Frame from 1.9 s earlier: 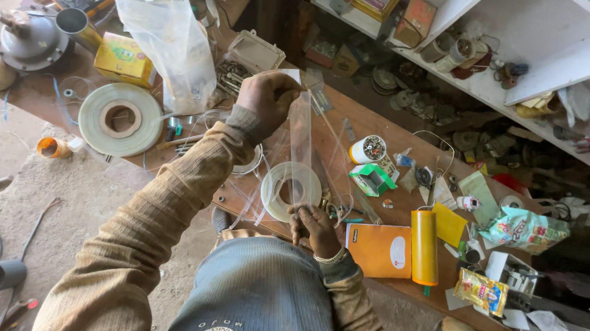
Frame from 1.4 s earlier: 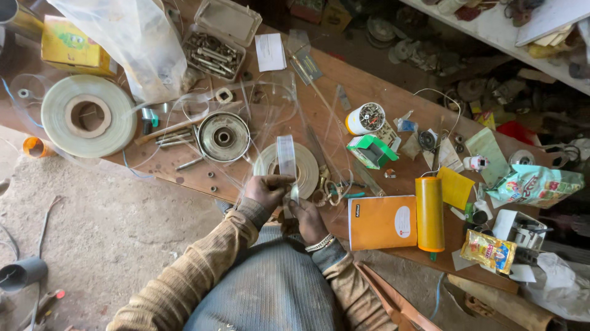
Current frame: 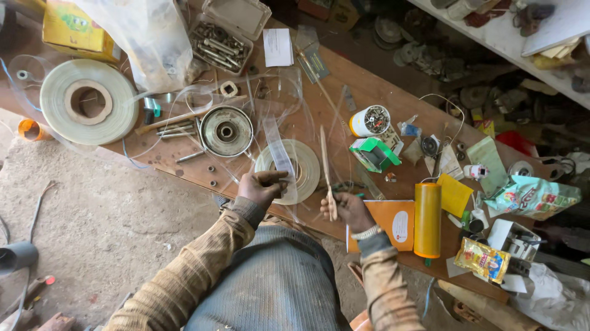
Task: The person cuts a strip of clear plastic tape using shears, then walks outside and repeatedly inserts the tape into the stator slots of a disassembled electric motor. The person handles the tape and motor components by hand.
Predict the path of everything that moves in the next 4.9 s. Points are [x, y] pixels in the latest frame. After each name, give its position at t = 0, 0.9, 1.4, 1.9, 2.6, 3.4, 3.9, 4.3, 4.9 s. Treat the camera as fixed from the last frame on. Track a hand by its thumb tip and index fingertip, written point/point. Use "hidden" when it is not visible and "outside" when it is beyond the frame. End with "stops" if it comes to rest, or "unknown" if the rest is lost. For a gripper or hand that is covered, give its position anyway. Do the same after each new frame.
clear plastic tape strip: [278, 156] [308, 146] [305, 137] [309, 140] [310, 141] [313, 139] [314, 130] [316, 135] [318, 143]
large metal shears: [328, 179] [320, 210] stops
left hand: [284, 185]/[287, 174] [302, 158]/[307, 145] [304, 161]/[310, 148] [306, 165]/[313, 152] [306, 165]/[313, 152] [305, 146]/[303, 147] [307, 150]/[306, 151] [309, 151]/[308, 152] [311, 158]/[310, 160]
right hand: [331, 205]/[327, 199] [314, 244]/[312, 234] [313, 249]/[311, 235] [311, 250]/[310, 238] [309, 241]/[310, 237] [304, 240]/[309, 244] [304, 242]/[308, 244] [304, 240]/[307, 244] [303, 236]/[306, 244]

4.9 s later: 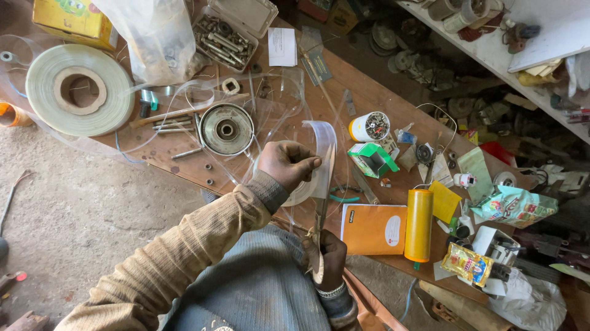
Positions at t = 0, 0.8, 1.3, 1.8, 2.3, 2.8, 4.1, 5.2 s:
clear plastic tape strip: [324, 147] [325, 147] [326, 153] [328, 158] [329, 161] [333, 169] [317, 186] [316, 198]
large metal shears: [321, 215] [319, 213] [320, 211] [321, 212] [324, 209] [330, 207] [318, 224] [320, 236]
left hand: [317, 161]/[316, 163] [317, 166]/[314, 169] [317, 172]/[315, 175] [317, 182]/[315, 183] [316, 193]/[314, 193] [314, 206]/[312, 206] [330, 131]/[347, 124] [309, 156]/[339, 126]
right hand: [304, 239]/[306, 246] [302, 235]/[303, 244] [302, 234]/[303, 244] [303, 230]/[302, 240] [306, 227]/[305, 240] [319, 227]/[312, 232] [303, 259]/[305, 246] [306, 270]/[308, 259]

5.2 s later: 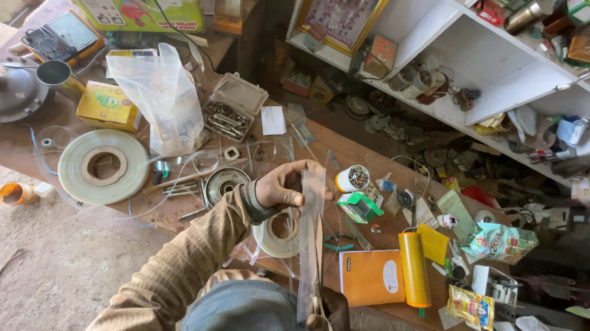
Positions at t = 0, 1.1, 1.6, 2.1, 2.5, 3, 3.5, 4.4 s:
clear plastic tape strip: [310, 234] [314, 230] [314, 227] [322, 218] [319, 219] [320, 222] [318, 221] [324, 228]
large metal shears: [319, 280] [320, 274] [319, 271] [324, 266] [322, 265] [322, 267] [321, 266] [323, 271]
left hand: [301, 199]/[322, 175] [309, 188]/[302, 175] [307, 184]/[308, 169] [318, 178]/[319, 173] [319, 180]/[320, 179] [319, 183]/[320, 182] [317, 183]/[319, 183] [330, 185]/[329, 181]
right hand: [308, 315]/[310, 307] [312, 311]/[310, 304] [309, 306]/[314, 302] [304, 288]/[320, 296] [301, 290]/[321, 292] [302, 289]/[318, 298] [299, 288]/[323, 298] [303, 291]/[306, 295]

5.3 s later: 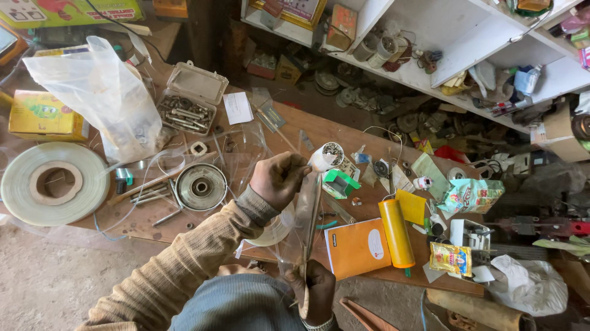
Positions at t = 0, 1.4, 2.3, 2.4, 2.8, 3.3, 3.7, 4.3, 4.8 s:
clear plastic tape strip: [305, 204] [311, 208] [256, 182] [220, 178] [178, 206] [269, 225] [303, 253] [299, 275] [305, 270]
large metal shears: [309, 250] [314, 236] [322, 211] [308, 217] [285, 206] [279, 207] stops
left hand: [307, 170]/[306, 169] [312, 184]/[312, 184] [251, 171]/[250, 173] [216, 169]/[217, 172] [168, 197]/[169, 198] [265, 228]/[267, 217] [269, 274]/[269, 271] [243, 199]/[235, 198] [248, 202]/[245, 203]
right hand: [289, 272]/[296, 278] [295, 255]/[299, 263] [306, 227]/[320, 238] [298, 231]/[315, 241] [285, 237]/[295, 228] [270, 212]/[257, 211] [338, 199]/[335, 198] [311, 223]/[303, 227] [311, 219]/[303, 224]

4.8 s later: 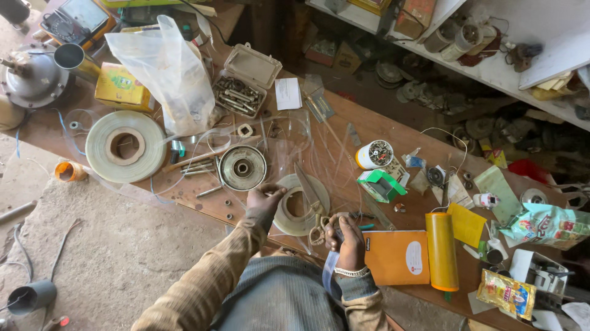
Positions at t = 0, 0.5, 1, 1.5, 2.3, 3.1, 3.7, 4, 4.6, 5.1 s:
clear plastic tape strip: [329, 268] [320, 223] [339, 246] [379, 283] hidden outside outside outside outside outside
clear plastic tape strip: [279, 165] [319, 171] [308, 188] hidden hidden hidden hidden hidden hidden hidden
left hand: [284, 189]/[281, 189] [312, 204]/[311, 204] [303, 205]/[300, 207] [319, 199]/[305, 201] [199, 304]/[201, 294] outside outside outside outside outside
right hand: [344, 218]/[334, 221] [337, 189]/[324, 191] [383, 195]/[376, 191] [412, 245]/[403, 242] [123, 168]/[118, 172] outside outside outside outside outside

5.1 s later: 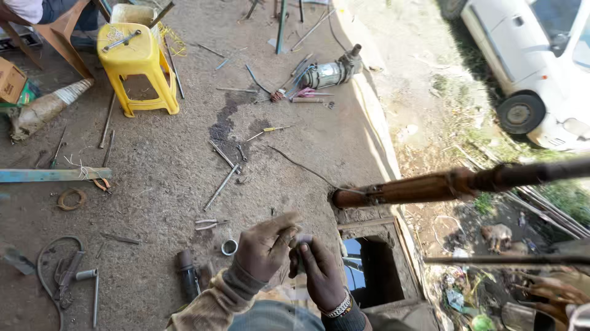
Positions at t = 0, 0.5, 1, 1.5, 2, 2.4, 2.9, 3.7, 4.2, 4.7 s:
clear plastic tape strip: [301, 253] [312, 79] outside outside outside outside outside outside outside outside
left hand: [293, 232]/[296, 217] [307, 59]/[307, 54] outside outside outside outside outside outside outside outside
right hand: [301, 249]/[293, 248] [312, 80]/[304, 84] outside outside outside outside outside outside outside outside

